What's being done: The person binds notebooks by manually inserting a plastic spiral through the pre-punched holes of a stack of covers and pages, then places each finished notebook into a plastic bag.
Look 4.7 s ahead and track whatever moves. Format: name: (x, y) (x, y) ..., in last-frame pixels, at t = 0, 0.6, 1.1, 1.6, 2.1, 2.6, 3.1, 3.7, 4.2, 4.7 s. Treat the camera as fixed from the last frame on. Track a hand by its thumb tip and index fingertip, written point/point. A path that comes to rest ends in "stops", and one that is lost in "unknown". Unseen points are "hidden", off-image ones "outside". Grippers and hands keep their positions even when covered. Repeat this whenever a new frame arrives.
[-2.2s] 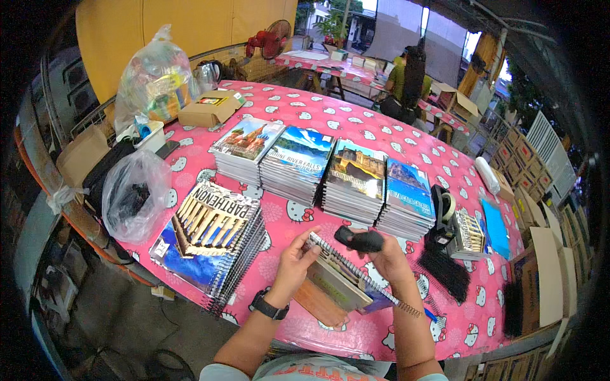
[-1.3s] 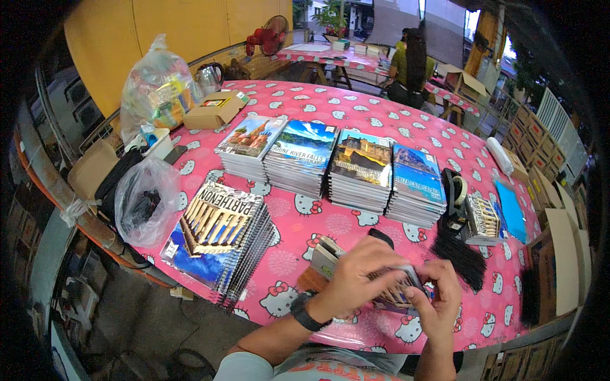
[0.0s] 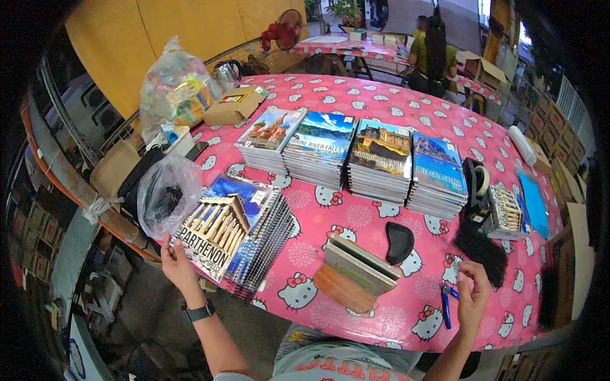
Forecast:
Parthenon notebook: (508, 209) (512, 213) (519, 206) (389, 217) (377, 253) (349, 250) stops
black spiral coil: hidden hidden hidden hidden hidden (460, 261) (468, 253) (421, 285) (420, 284) (416, 295)
left hand: (174, 241)/(166, 234) (163, 228)/(151, 219) (318, 270)/(314, 240) (358, 259)/(353, 227) (335, 240)/(336, 218) (306, 218)/(309, 205) (388, 281)/(378, 238) (392, 280)/(398, 271) (391, 280)/(397, 276) (385, 282)/(390, 282)
right hand: (463, 276)/(465, 266) (497, 237)/(501, 228) (516, 225)/(519, 221) (405, 287)/(426, 258) (406, 292)/(409, 279) (456, 267)/(460, 264) (474, 258)/(480, 240) (415, 287)/(412, 275) (417, 284)/(412, 275) (416, 296)/(409, 283)

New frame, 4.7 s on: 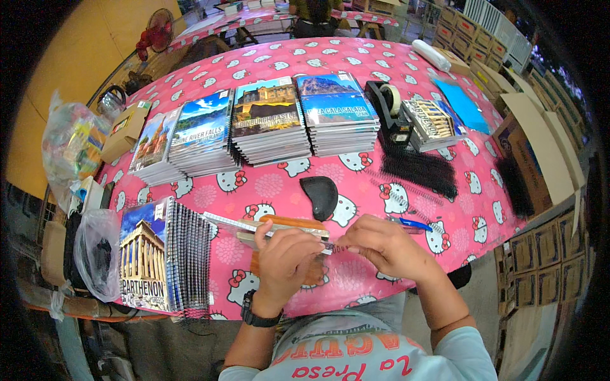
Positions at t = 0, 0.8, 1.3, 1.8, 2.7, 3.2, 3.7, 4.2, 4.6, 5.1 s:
Parthenon notebook: (259, 229) (260, 223) (258, 223) (258, 226) (255, 227) (274, 232) (287, 228) (295, 226) (285, 223) (283, 224)
black rubber pad: (320, 196) (320, 196) (319, 196) (331, 197) (361, 216) (350, 216) (333, 207) (308, 199) (304, 208) (319, 233)
wooden binding stand: (289, 248) (289, 248) (289, 248) (289, 248) (284, 254) (281, 258) (249, 270) stops
black spiral coil: (355, 250) (353, 240) (366, 249) (362, 244) (376, 250) (364, 253) (349, 243) (336, 235) (329, 235) (288, 223)
left hand: (314, 248)/(319, 247) (325, 242)/(325, 235) (335, 245)/(334, 237) (331, 246)/(333, 230) (318, 248)/(308, 225) (311, 247)/(291, 207) (253, 225)/(222, 197) (251, 220)/(230, 195) (256, 221)/(251, 203) (266, 213)/(269, 196)
right hand: (356, 250)/(340, 240) (347, 251)/(334, 225) (335, 208)/(326, 182) (332, 218)/(326, 181) (391, 220)/(350, 215) (344, 230)/(330, 214) (329, 217)/(314, 205) (308, 210)/(295, 201) (322, 219)/(293, 203) (321, 268)/(306, 235)

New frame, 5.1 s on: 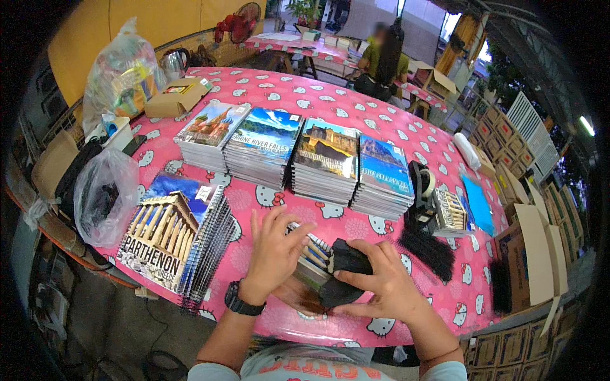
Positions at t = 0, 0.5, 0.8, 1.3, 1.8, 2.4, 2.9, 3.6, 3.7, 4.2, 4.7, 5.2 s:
Parthenon notebook: (317, 254) (324, 262) (323, 262) (318, 256) (323, 264) (327, 269) (315, 255) (324, 263) (327, 264) (326, 263) (332, 267) (337, 278)
black rubber pad: (347, 272) (361, 244) (341, 236) (364, 239) (381, 283) (389, 284) (358, 252) (331, 242) (337, 230) (323, 226) (392, 230) (392, 230)
black spiral coil: (329, 255) (348, 274) (350, 274) (341, 268) (344, 271) (344, 274) (349, 273) (343, 270) (341, 266) (332, 260) (335, 258) (341, 266)
left hand: (304, 240)/(313, 226) (304, 257)/(303, 242) (301, 258)/(302, 244) (299, 247)/(308, 233) (316, 258)/(319, 251) (310, 259)/(310, 251) (291, 234)/(273, 195) (286, 237)/(282, 214) (284, 236)/(281, 214) (283, 236)/(282, 215) (309, 248)/(312, 234) (333, 270)/(328, 262)
right hand: (341, 302)/(342, 270) (370, 266)/(360, 242) (345, 251)/(337, 240) (348, 278)/(354, 238) (375, 327)/(378, 276) (387, 326)/(391, 275) (374, 268)/(357, 251) (346, 248)/(334, 237) (346, 240)/(335, 232) (329, 232)/(324, 223) (345, 273)/(348, 240) (342, 276)/(351, 263)

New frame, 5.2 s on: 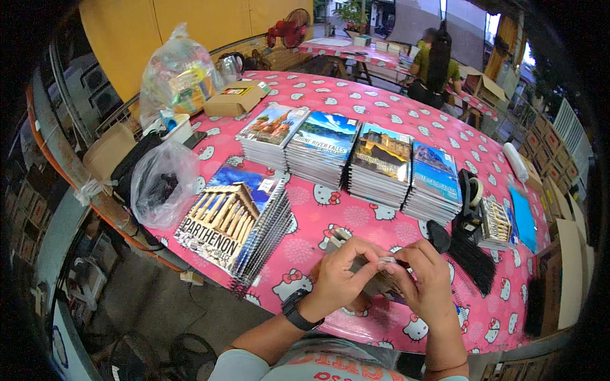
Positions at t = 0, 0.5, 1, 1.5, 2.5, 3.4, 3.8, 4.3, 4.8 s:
Parthenon notebook: (381, 271) (288, 240) (227, 222) (234, 215) (229, 215) (232, 213) (230, 214) (228, 198) (233, 194)
wooden binding stand: (341, 262) (341, 262) (347, 273) (367, 258) stops
stack of spiral-bound Parthenon notebooks: (239, 227) (239, 227) (239, 227) (238, 223) (232, 224) (239, 221) (237, 222) (237, 211) (242, 213)
left hand: (378, 265)/(375, 256) (180, 201)/(193, 189) (272, 173)/(268, 160) (172, 221)/(183, 213) (163, 227)/(184, 213) (217, 264)/(210, 244) (215, 264)/(208, 249) (216, 255)/(207, 239) (145, 247)/(128, 229)
right hand: (386, 269)/(395, 257) (479, 259)/(489, 222) (314, 314)/(307, 293) (295, 187)/(298, 177) (288, 185)/(281, 180) (290, 216)/(285, 199) (285, 213)/(280, 196) (283, 202)/(281, 188) (497, 229)/(498, 212)

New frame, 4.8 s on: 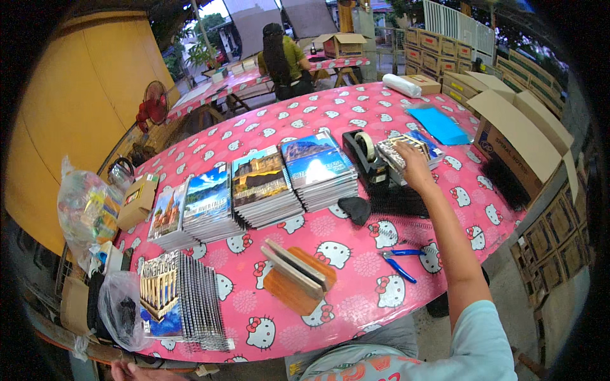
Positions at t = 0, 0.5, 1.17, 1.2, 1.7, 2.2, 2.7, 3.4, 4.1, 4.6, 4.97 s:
Parthenon notebook: (408, 150) (369, 163) (317, 253) (316, 252) (285, 259) (287, 273) (297, 270) (285, 264) stops
wooden binding stand: (297, 277) (297, 277) (297, 277) (297, 277) (297, 277) (293, 284) (277, 282) stops
black spiral coil: hidden hidden hidden hidden hidden hidden (368, 228) (364, 266) (362, 280) (361, 272) (372, 276)
left hand: (129, 366)/(114, 360) (265, 287)/(293, 259) (271, 255)/(273, 235) (272, 251)/(274, 232) (252, 245)/(254, 220) (238, 256)/(244, 248) (239, 253)/(245, 245) (352, 275)/(341, 257) (327, 283)/(331, 277) (338, 274)/(335, 265) (345, 281)/(342, 270)
right hand: (405, 161)/(395, 147) (393, 191)/(387, 178) (340, 294)/(342, 282) (339, 293)/(341, 281) (320, 293)/(327, 267) (333, 265)/(324, 259) (363, 237)/(357, 222) (355, 274)/(351, 263) (353, 287)/(347, 277) (356, 282)/(343, 258) (360, 239)/(350, 219)

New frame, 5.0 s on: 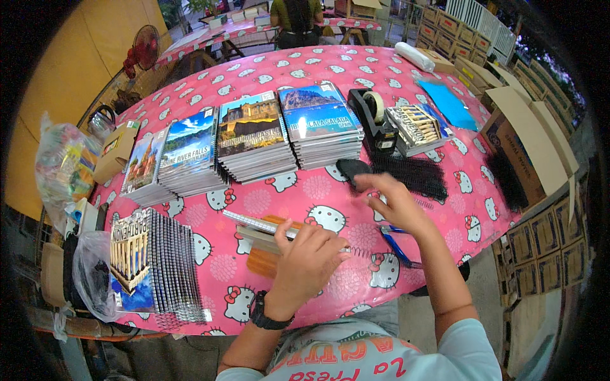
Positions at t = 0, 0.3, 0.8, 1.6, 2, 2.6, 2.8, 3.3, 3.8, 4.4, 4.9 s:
Parthenon notebook: (277, 230) (274, 230) (277, 230) (279, 231) (284, 234) (291, 232) (293, 233) (298, 237) (297, 233) (293, 232) (298, 239)
black rubber pad: (353, 171) (334, 206) (335, 216) (356, 214) (374, 230) (341, 209) (330, 209) (315, 202) (296, 204) (264, 213) (306, 208)
wooden binding stand: (267, 249) (267, 249) (267, 249) (267, 249) (267, 249) (288, 261) (280, 261) stops
black spiral coil: (377, 256) (378, 261) (378, 254) (368, 256) (370, 254) (367, 252) (364, 246) (345, 241) (323, 238) (310, 237) (301, 234)
left hand: (347, 257)/(344, 244) (350, 255)/(343, 243) (344, 253)/(338, 242) (342, 255)/(333, 228) (325, 248)/(307, 212) (312, 241)/(286, 199) (312, 244)/(284, 199) (284, 231)/(235, 189) (245, 219)/(232, 200) (241, 218)/(233, 200) (235, 229)/(236, 215)
right hand: (365, 209)/(357, 184) (352, 228)/(339, 214) (338, 237)/(332, 206) (369, 212)/(345, 206) (378, 225)/(350, 228) (354, 223)/(335, 212) (330, 222)/(332, 205) (318, 212)/(310, 204) (301, 210)/(288, 202) (274, 214)/(267, 206) (313, 220)/(311, 182)

